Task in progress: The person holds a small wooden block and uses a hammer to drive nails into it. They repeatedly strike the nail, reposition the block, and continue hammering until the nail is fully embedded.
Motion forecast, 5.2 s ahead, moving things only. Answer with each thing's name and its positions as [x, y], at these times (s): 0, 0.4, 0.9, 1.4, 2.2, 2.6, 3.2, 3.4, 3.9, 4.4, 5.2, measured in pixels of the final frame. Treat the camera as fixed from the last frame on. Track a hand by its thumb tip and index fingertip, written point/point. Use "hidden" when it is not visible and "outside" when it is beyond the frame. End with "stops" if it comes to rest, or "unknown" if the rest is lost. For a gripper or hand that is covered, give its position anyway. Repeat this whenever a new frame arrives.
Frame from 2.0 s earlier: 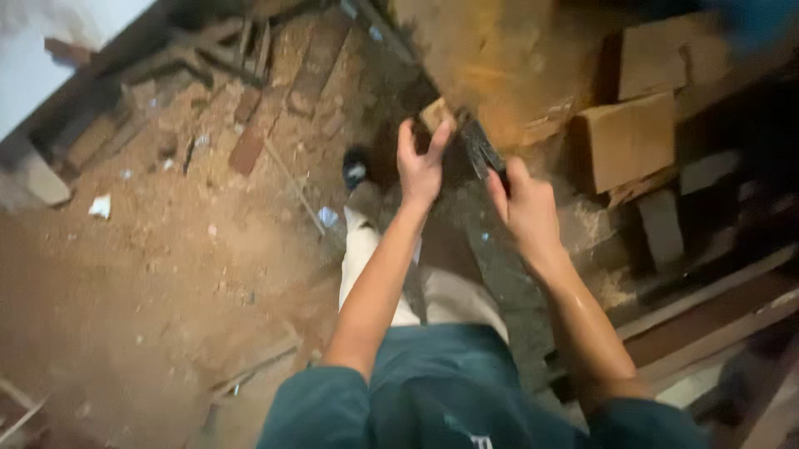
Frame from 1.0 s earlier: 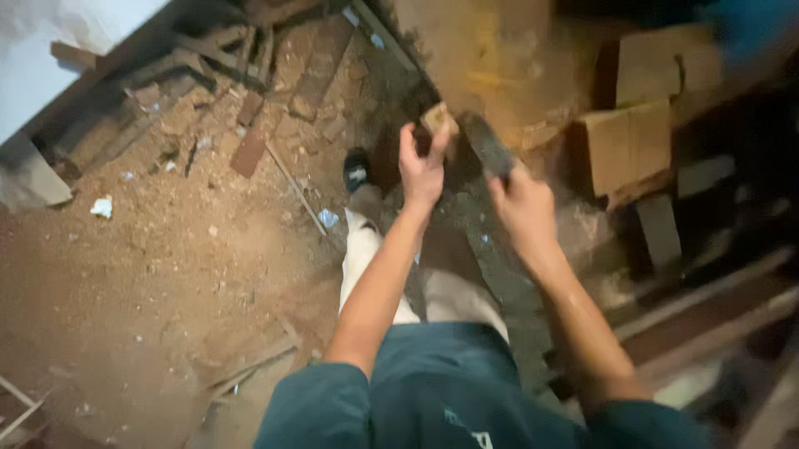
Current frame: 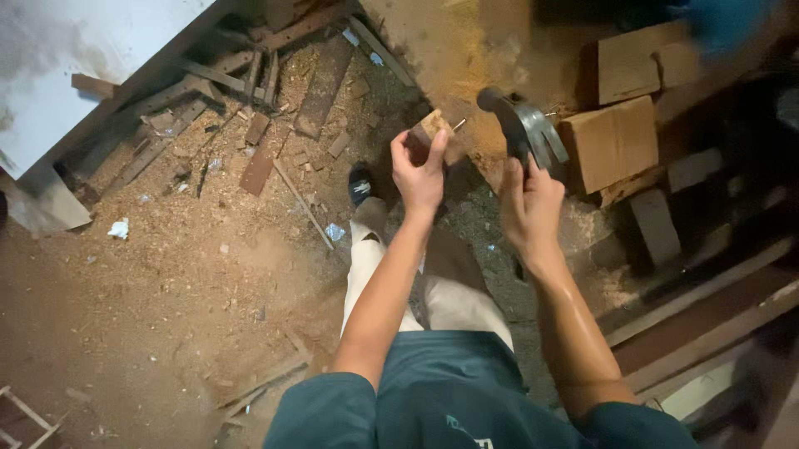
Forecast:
claw hammer: [522, 135] [536, 124] [575, 112] [547, 118] [586, 125] [702, 125] [700, 105] [706, 104] [725, 57] [641, 128] [603, 151]
small wooden block with nail: [433, 132] [433, 124] [478, 109] [436, 92] [494, 78] [604, 51] [659, 24] [672, 23] [614, 77] [483, 139] [491, 135]
wide square wooden block: [612, 143] [612, 143] [612, 143] [612, 143] [612, 143] [612, 143] [612, 143] [612, 143] [684, 50] [589, 106] [531, 100]
left hand: [442, 133]/[415, 129] [465, 154]/[398, 107] [512, 141]/[433, 95] [450, 108]/[415, 73] [501, 91]/[479, 63] [611, 57]/[579, 45] [677, 23]/outside [684, 69]/outside [622, 107]/[623, 29] [510, 160]/[471, 111] [511, 157]/[482, 107]
right hand: [509, 155]/[507, 173] [527, 152]/[519, 165] [559, 139]/[543, 159] [539, 142]/[528, 165] [570, 153]/[552, 159] [679, 148]/[649, 160] [687, 118]/[659, 134] [678, 117]/[662, 139] [640, 99]/[732, 59] [555, 143]/[616, 114] [570, 166]/[573, 169]

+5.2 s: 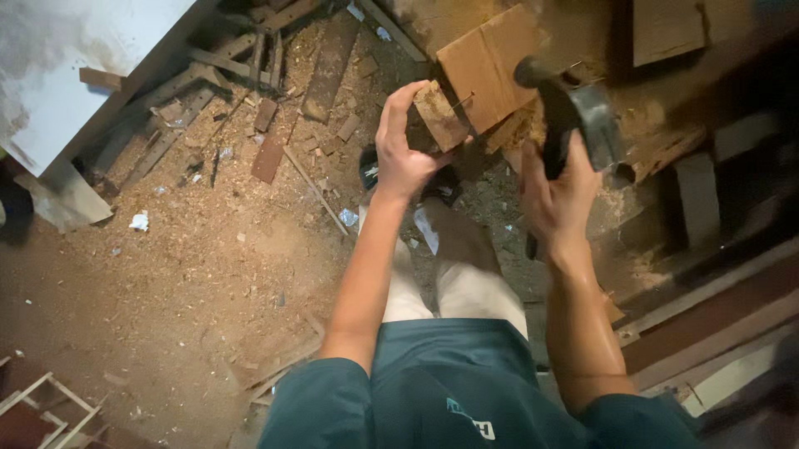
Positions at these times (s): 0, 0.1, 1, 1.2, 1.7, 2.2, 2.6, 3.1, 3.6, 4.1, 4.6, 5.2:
claw hammer: [568, 122] [553, 123] [515, 135] [533, 133] [504, 116] [494, 130] [500, 118] [500, 122] [497, 137] [521, 143] [531, 132] [537, 146]
left hand: [468, 139]/[423, 84] [468, 139]/[423, 83] [472, 145]/[428, 84] [471, 142]/[426, 82] [468, 139]/[419, 87] [468, 149]/[420, 89] [468, 150]/[418, 88] [466, 146]/[419, 90] [467, 156]/[416, 98] [467, 157]/[417, 101] [469, 152]/[416, 97] [468, 151]/[414, 97]
right hand: [533, 143]/[539, 147] [523, 154]/[530, 154] [515, 161]/[509, 168] [530, 165]/[521, 173] [504, 153]/[507, 147] [506, 168]/[509, 168] [500, 154]/[509, 164] [504, 156]/[505, 168] [503, 183]/[502, 167] [506, 167]/[508, 171] [508, 167]/[514, 174] [503, 168]/[507, 157]

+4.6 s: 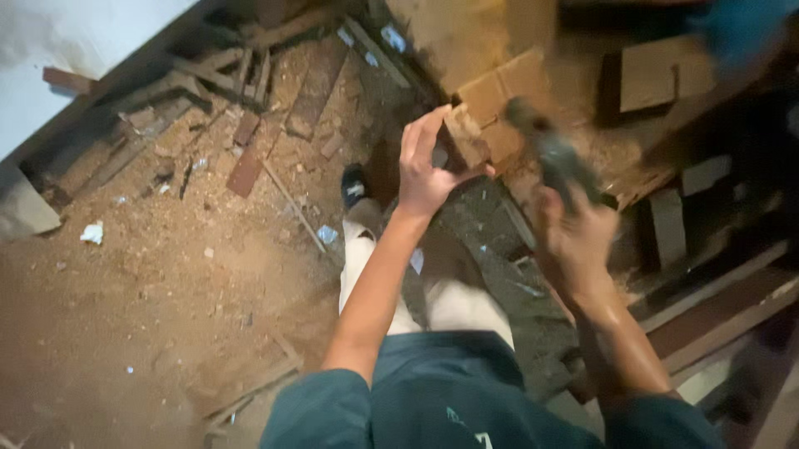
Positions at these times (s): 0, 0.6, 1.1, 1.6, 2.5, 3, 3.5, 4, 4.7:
claw hammer: [556, 156] [560, 170] [525, 144] [535, 84] [589, 87] [657, 164] [725, 155] outside outside
small wooden block with nail: [467, 137] [466, 132] [461, 138] [461, 128] [464, 122] [492, 87] [598, 62] outside outside
wide square wooden block: [506, 102] [506, 102] [506, 102] [486, 87] [498, 80] [539, 123] [557, 118] [571, 92] [571, 92]
left hand: [489, 167]/[444, 107] [489, 166]/[443, 107] [485, 165]/[440, 110] [469, 148]/[449, 113] [451, 157]/[430, 86] [466, 78]/[477, 35] [577, 72]/outside outside outside
right hand: [529, 188]/[532, 194] [524, 188]/[527, 177] [519, 174]/[526, 175] [530, 132]/[546, 106] [502, 142]/[583, 74] [566, 169]/[657, 141] [632, 139]/[661, 118] outside outside

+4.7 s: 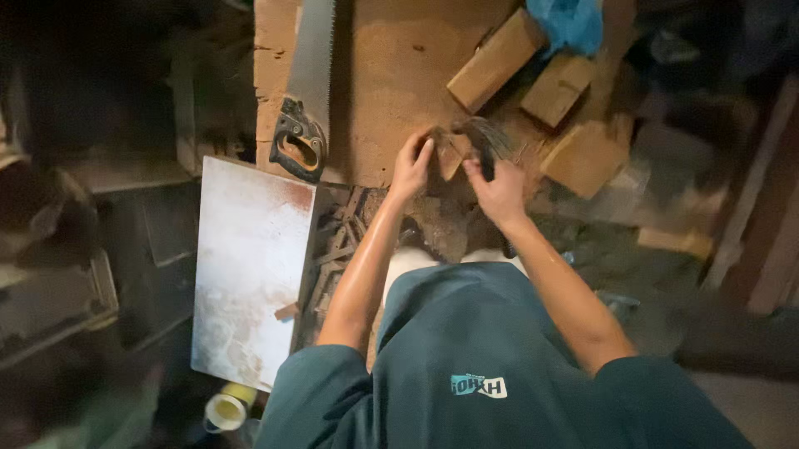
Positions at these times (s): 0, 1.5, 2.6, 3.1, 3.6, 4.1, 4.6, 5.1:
claw hammer: [484, 143] [501, 142] [482, 130] [553, 139] [466, 130] [505, 137] [499, 124] [590, 153]
small wooden block with nail: [449, 152] [431, 120] [428, 121] [430, 122] [427, 123] [426, 135] [421, 125] [424, 133]
left hand: [432, 142]/[432, 130] [430, 144]/[415, 94] [430, 145]/[413, 97] [428, 145]/[410, 98] [427, 144]/[412, 96] [418, 141]/[427, 133] [419, 150]/[405, 103] [420, 157]/[404, 108]
right hand: [463, 164]/[474, 163] [479, 153]/[482, 158] [475, 153]/[491, 166] [493, 142]/[493, 170] [455, 142]/[477, 146] [492, 149]/[496, 169] [491, 154]/[491, 170] [529, 175]/[509, 186]

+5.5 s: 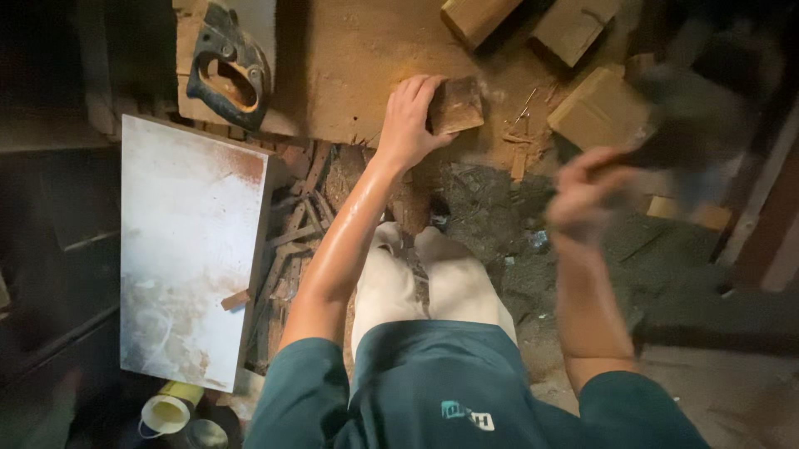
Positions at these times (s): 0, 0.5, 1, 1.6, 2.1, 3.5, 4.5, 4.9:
claw hammer: [668, 143] [529, 102] [569, 117] [515, 127] [455, 142] [483, 225] stops
small wooden block with nail: [458, 105] [453, 107] [462, 115] [440, 95] [399, 102] [375, 85] [383, 76] [411, 87]
long wooden block: [479, 17] [479, 17] [479, 17] [479, 17] [479, 17] [419, 101] [427, 84] [446, 95]
left hand: [448, 137]/[439, 78] [445, 137]/[436, 80] [469, 131]/[455, 77] [422, 101]/[441, 99] [402, 114]/[393, 94] [378, 103]/[373, 45] [380, 115]/[378, 34] [399, 124]/[407, 40]
right hand: [576, 159]/[579, 153] [532, 138]/[540, 146] [554, 138]/[537, 155] [499, 130]/[511, 129] [438, 113]/[457, 83] [396, 122]/[430, 58] [400, 106]/[412, 37] [418, 131]/[448, 60]

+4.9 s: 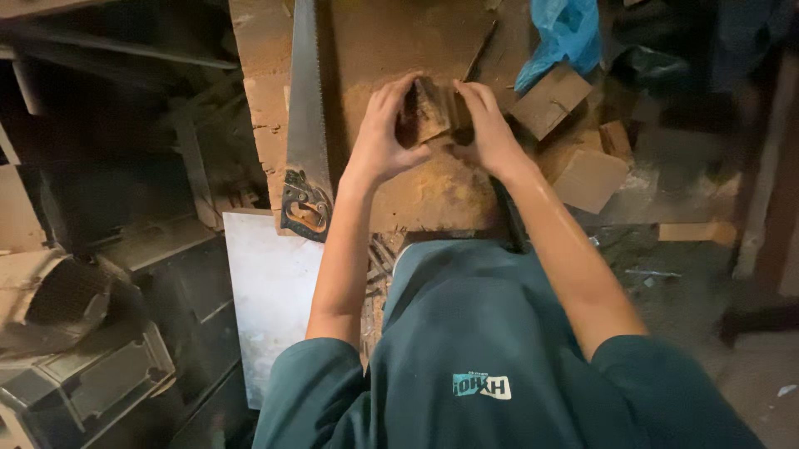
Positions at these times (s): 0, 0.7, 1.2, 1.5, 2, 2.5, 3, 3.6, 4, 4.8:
claw hammer: [506, 202] [498, 142] [495, 118] [517, 117] [545, 115] [567, 121] [574, 123] [565, 127] [560, 126] [548, 128]
small wooden block with nail: [424, 112] [446, 122] [443, 122] [426, 120] [459, 131] [462, 140] [464, 144] [473, 146] [480, 148] [489, 144]
long wooden block: [456, 110] [465, 119] [462, 120] [454, 122] [490, 132] [497, 140] [502, 147] [502, 151] [503, 151] [509, 152]
left hand: [423, 147]/[410, 76] [453, 148]/[432, 89] [451, 151]/[430, 84] [451, 144]/[422, 82] [475, 167]/[452, 100] [475, 175]/[454, 109] [473, 176]/[458, 111] [476, 176]/[476, 108] [475, 177]/[493, 115] [491, 175]/[494, 113]
right hand: [447, 150]/[456, 80] [435, 141]/[452, 85] [483, 147]/[498, 138] [480, 152]/[491, 120] [474, 168]/[482, 117] [473, 171]/[483, 122] [475, 172]/[485, 119] [475, 174]/[484, 124] [476, 177]/[483, 126] [479, 174]/[491, 120]

